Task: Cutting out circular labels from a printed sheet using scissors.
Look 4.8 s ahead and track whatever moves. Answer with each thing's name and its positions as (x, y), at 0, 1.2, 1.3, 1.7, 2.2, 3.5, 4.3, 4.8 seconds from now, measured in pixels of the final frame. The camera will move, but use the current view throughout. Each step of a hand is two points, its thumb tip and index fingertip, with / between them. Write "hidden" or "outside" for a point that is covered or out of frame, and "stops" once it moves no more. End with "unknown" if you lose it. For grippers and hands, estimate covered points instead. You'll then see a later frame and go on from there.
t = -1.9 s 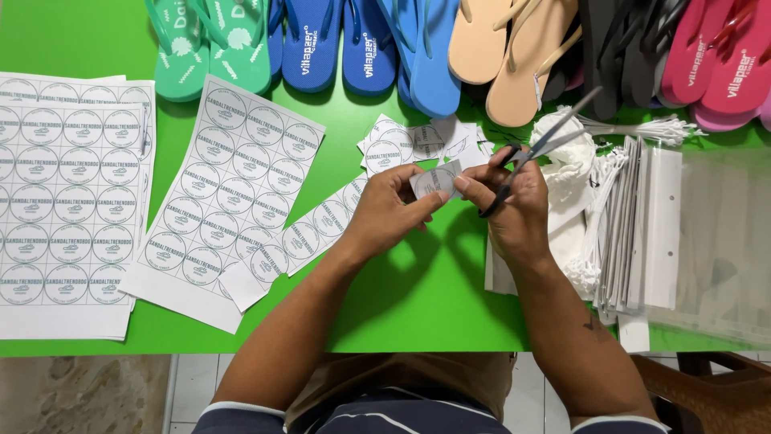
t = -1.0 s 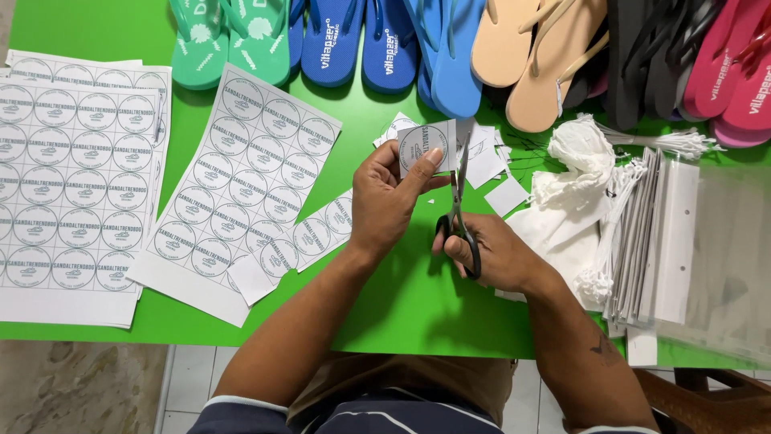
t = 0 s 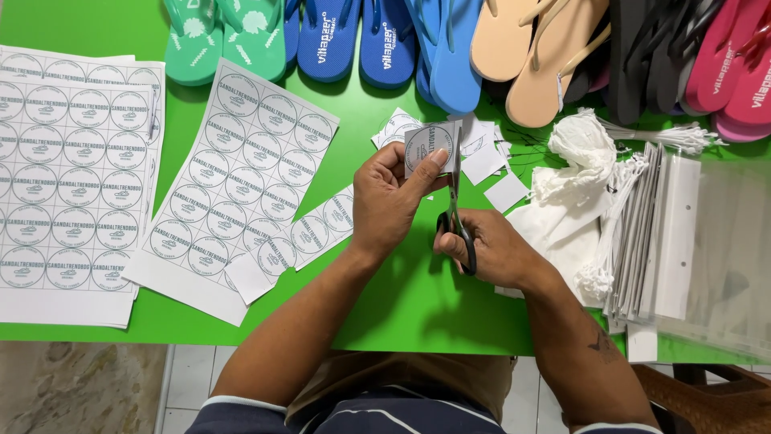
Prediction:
black-handled scissors: (454, 203) (450, 198) (449, 198) (450, 197) (541, 165) (546, 162) (532, 171) (573, 171)
small square paper label: (430, 147) (422, 144) (422, 144) (421, 144) (442, 165) (399, 120) (406, 142) (413, 150)
paper strip of round labels: (313, 233) (313, 233) (313, 233) (313, 233) (313, 233) (313, 233) (313, 233) (361, 233)
left hand: (440, 152)/(431, 165) (435, 143)/(429, 154) (436, 143)/(429, 153) (437, 144)/(430, 154) (459, 168)/(449, 174) (395, 130)/(399, 139) (400, 156)/(394, 143) (368, 236)/(333, 206)
right hand: (433, 232)/(442, 251) (427, 228)/(443, 254) (427, 228)/(442, 254) (426, 228)/(444, 256) (473, 185)/(479, 187) (511, 174)/(474, 178) (484, 184)/(476, 174) (540, 166)/(512, 164)

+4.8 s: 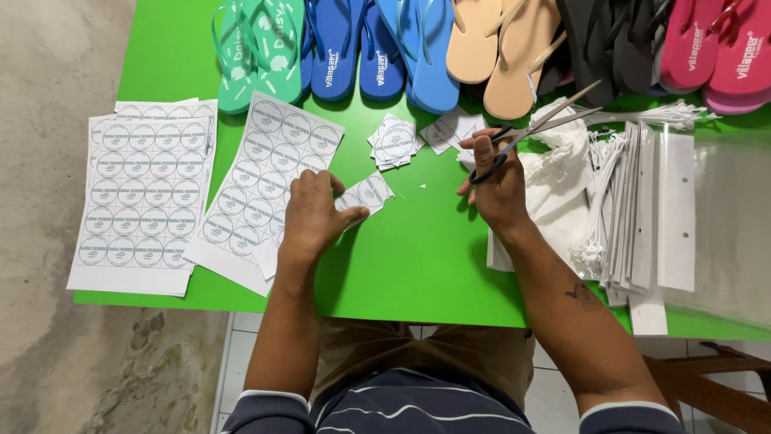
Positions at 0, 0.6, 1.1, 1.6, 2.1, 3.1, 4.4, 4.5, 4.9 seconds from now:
black-handled scissors: (520, 136) (461, 156) (476, 139) (469, 160) (431, 185) (430, 188) (425, 185) stops
paper strip of round labels: (349, 203) (388, 197) (387, 186) (347, 127) (364, 136) stops
left hand: (366, 216)/(336, 191) (408, 194)/(393, 176) (396, 194)/(408, 203) (373, 140)/(375, 137) (396, 144)/(389, 133) (400, 145)/(394, 137) (395, 143)/(389, 136) stops
right hand: (485, 132)/(475, 140) (433, 183)/(452, 160) (449, 172)/(467, 148) (457, 179)/(434, 181) (412, 215)/(438, 230) (411, 214)/(442, 232) (407, 208)/(426, 233) stops

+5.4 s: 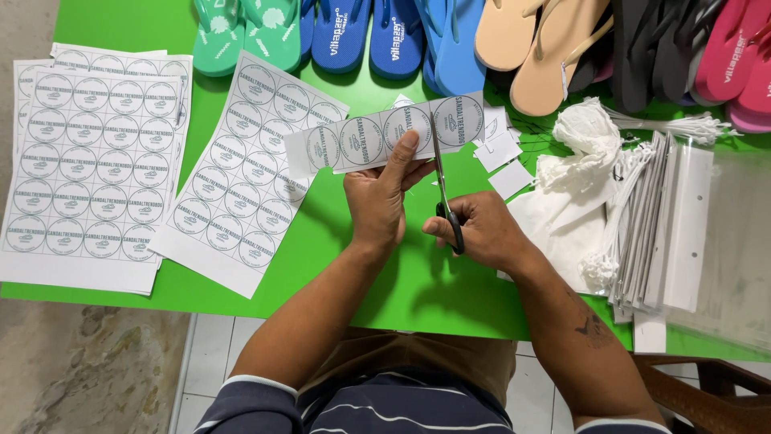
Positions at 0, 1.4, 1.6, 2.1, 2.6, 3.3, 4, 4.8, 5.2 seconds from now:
black-handled scissors: (442, 190) (447, 189) (447, 186) (540, 143) (550, 141) (554, 136) (557, 136) (501, 148) (444, 195)
paper strip of round labels: (384, 135) (378, 143) (359, 146) (305, 183) stops
small square paper label: hidden (468, 128) (460, 127) (460, 127) (462, 203) (440, 228) (464, 156) (422, 134) (405, 125)
left hand: (417, 135)/(408, 131) (425, 146)/(414, 138) (421, 144)/(412, 137) (404, 201)/(413, 230) (491, 294)/(468, 211) (430, 220)/(427, 214) (450, 158)/(445, 156) (426, 139)/(424, 147) (404, 133)/(401, 146)
right hand: (421, 223)/(439, 245) (423, 218)/(441, 240) (424, 212)/(443, 238) (513, 141)/(491, 183) (525, 135)/(500, 176) (522, 138)/(493, 161) (487, 149)/(516, 133) (485, 166)/(455, 174) (427, 217)/(442, 241)

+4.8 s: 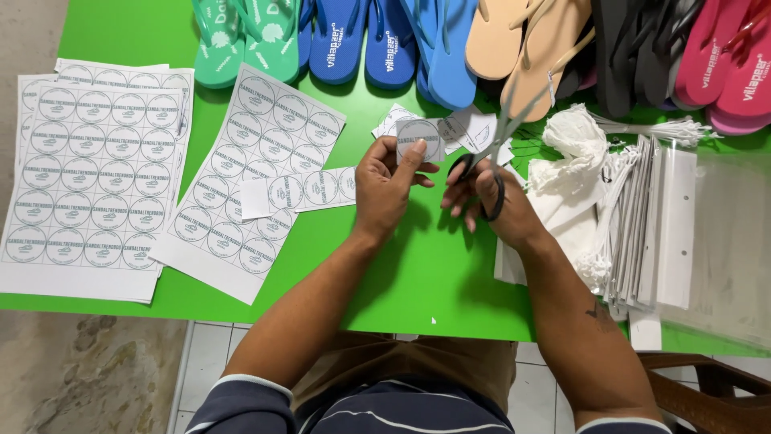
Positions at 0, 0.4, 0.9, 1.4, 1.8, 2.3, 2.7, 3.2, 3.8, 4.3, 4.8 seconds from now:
black-handled scissors: (494, 151) (441, 197) (441, 196) (440, 195) (439, 193) (438, 192) (447, 192) (499, 161) (544, 154) (580, 141) (581, 140)
small square paper label: (418, 139) (401, 130) (410, 138) (410, 139) (408, 138) (404, 137) (417, 144) (418, 144) (455, 167) (458, 169) (493, 149)
left hand: (422, 142)/(420, 151) (401, 138)/(398, 151) (411, 140)/(408, 156) (413, 143)/(408, 157) (410, 140)/(407, 154) (411, 135)/(406, 151) (420, 146)/(413, 159) (423, 145)/(417, 159) (436, 155)/(434, 163) (452, 166)/(446, 176) (443, 157)/(428, 145)
right hand: (479, 168)/(450, 177) (425, 218)/(439, 243) (422, 218)/(440, 241) (423, 215)/(437, 239) (421, 214)/(435, 241) (419, 214)/(437, 240) (426, 210)/(438, 234) (476, 171)/(463, 198) (473, 166)/(505, 150) (511, 140)/(530, 141) (511, 139)/(548, 136)

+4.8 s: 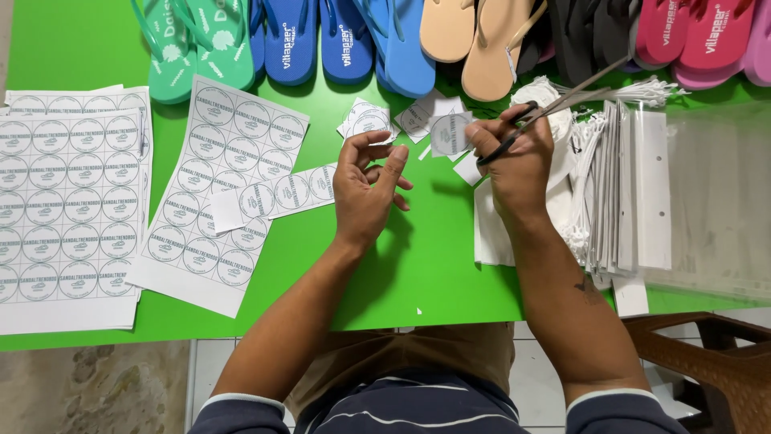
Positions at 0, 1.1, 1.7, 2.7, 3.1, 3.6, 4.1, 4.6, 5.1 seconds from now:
black-handled scissors: (538, 115) (538, 113) (478, 140) (523, 104) (498, 112) (436, 155) (407, 196) (410, 187) (409, 186)
paper strip of round labels: (276, 197) (296, 192) (344, 200) (403, 123) (385, 143) (318, 114) (321, 122) (357, 136) (358, 137)
left hand: (401, 148)/(387, 137) (331, 204)/(306, 176) (373, 203)/(360, 181) (390, 151)/(392, 151) (402, 155)/(411, 168) (334, 125)/(343, 135) (337, 127)/(348, 136) (378, 145)/(387, 148) (378, 143)/(387, 145)
right hand: (470, 121)/(506, 114) (481, 113)/(507, 112) (423, 162)/(446, 139) (479, 119)/(507, 114) (457, 131)/(486, 122) (430, 184)/(405, 182) (396, 223)/(416, 238) (395, 212)/(423, 229) (396, 210)/(426, 227)

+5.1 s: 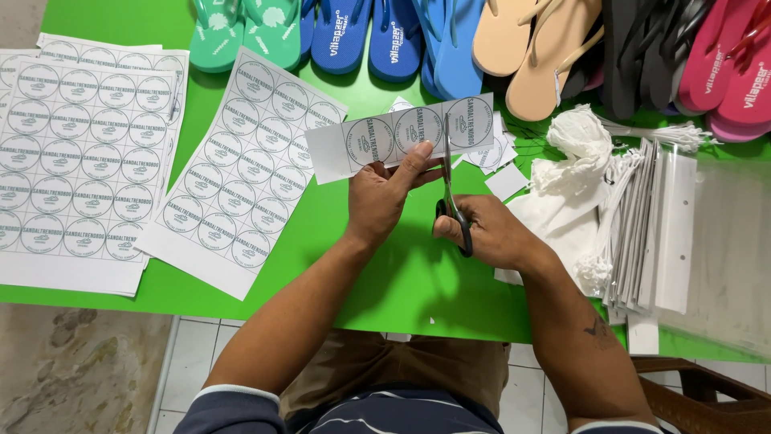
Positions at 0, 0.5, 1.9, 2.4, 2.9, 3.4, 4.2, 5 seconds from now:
black-handled scissors: (448, 193) (448, 193) (445, 186) (445, 186) (441, 187) (442, 185) (444, 185) (511, 151)
paper strip of round labels: (400, 136) (400, 137) (391, 134) (390, 134) (385, 136) (389, 141) (390, 142) (313, 162)
small square paper label: hidden hidden hidden hidden hidden hidden (462, 126) (434, 163)
left hand: (431, 144)/(434, 148) (435, 138)/(438, 146) (425, 142)/(426, 141) (422, 143)/(424, 138) (422, 140)/(423, 142) (425, 146)/(425, 149) (429, 145)/(427, 145) (342, 125)/(378, 152)
right hand: (433, 215)/(457, 236) (428, 213)/(454, 238) (425, 212)/(440, 239) (425, 213)/(440, 240) (421, 216)/(438, 240) (421, 215)/(439, 238) (421, 213)/(442, 238) (499, 146)/(479, 191)

